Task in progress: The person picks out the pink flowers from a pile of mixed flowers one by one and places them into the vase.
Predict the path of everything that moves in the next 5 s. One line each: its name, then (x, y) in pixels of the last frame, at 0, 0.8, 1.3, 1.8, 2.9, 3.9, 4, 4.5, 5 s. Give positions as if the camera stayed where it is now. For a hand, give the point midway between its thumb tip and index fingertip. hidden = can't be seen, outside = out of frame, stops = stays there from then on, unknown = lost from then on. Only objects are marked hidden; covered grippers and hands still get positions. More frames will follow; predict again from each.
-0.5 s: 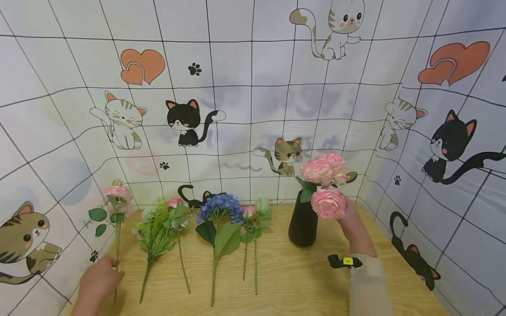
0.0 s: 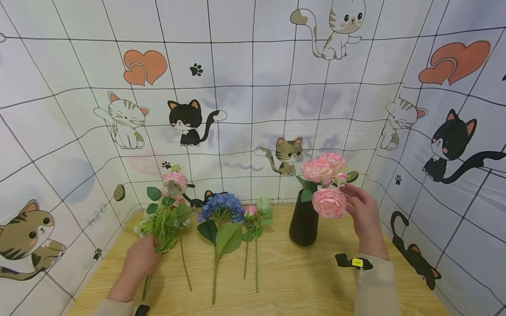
pink peony stem with bud and leaves: (168, 205) (220, 192) (240, 187) (248, 191) (272, 205) (282, 204) (282, 205) (305, 196) (343, 186)
left hand: (160, 253) (209, 238) (236, 231) (252, 237) (263, 249) (268, 250) (269, 250) (268, 249) (278, 239)
right hand: (348, 188) (379, 178) (348, 197) (269, 209) (270, 212) (278, 207) (279, 207) (300, 196) (341, 182)

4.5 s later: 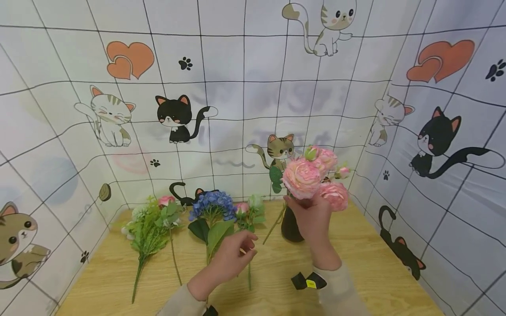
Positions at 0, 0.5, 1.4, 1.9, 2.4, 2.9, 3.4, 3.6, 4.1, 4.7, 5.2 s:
pink peony stem with bud and leaves: (297, 193) (335, 182) (347, 184) (337, 184) (331, 186) (326, 185) (327, 187) (325, 187) (310, 185) stops
left hand: (261, 246) (271, 236) (296, 210) (295, 215) stops
right hand: (292, 193) (333, 179) (356, 174) (344, 172) (335, 175) (327, 179) (328, 180) (327, 180) (309, 186) (310, 189) (310, 194)

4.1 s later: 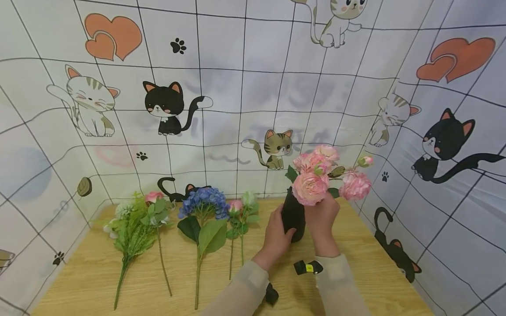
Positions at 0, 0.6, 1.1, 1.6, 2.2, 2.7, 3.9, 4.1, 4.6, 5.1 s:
left hand: (291, 215) (291, 215) (291, 215) (291, 216) (291, 216) (291, 216) (289, 217) (288, 219) (276, 229) (259, 237)
right hand: (309, 187) (310, 189) (310, 195) (313, 200) (308, 212) (304, 197) (300, 195) stops

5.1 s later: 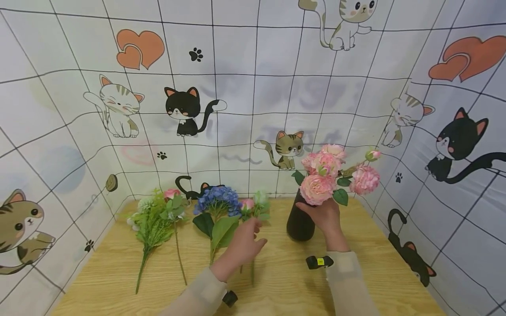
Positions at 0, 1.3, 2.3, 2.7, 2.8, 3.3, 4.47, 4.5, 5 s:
single pink rose: (247, 217) (246, 227) (258, 199) (260, 197) (262, 199) (271, 204) (277, 205) (278, 205) (302, 200)
left hand: (268, 233) (242, 254) (258, 230) (264, 229) (266, 230) (271, 233) (276, 237) (276, 238) (280, 244)
right hand: (310, 194) (311, 195) (297, 228) (280, 212) (278, 209) (278, 205) (283, 208) (284, 208) (307, 200)

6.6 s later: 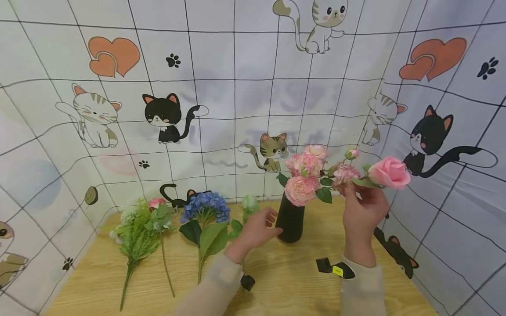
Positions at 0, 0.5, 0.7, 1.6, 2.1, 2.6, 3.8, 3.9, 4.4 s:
single pink rose: (352, 182) (339, 181) (336, 182) (321, 185) (316, 187) stops
left hand: (283, 223) (289, 212) stops
right hand: (355, 176) (340, 177) (334, 178) (317, 182) (312, 187) (308, 190) (311, 194) stops

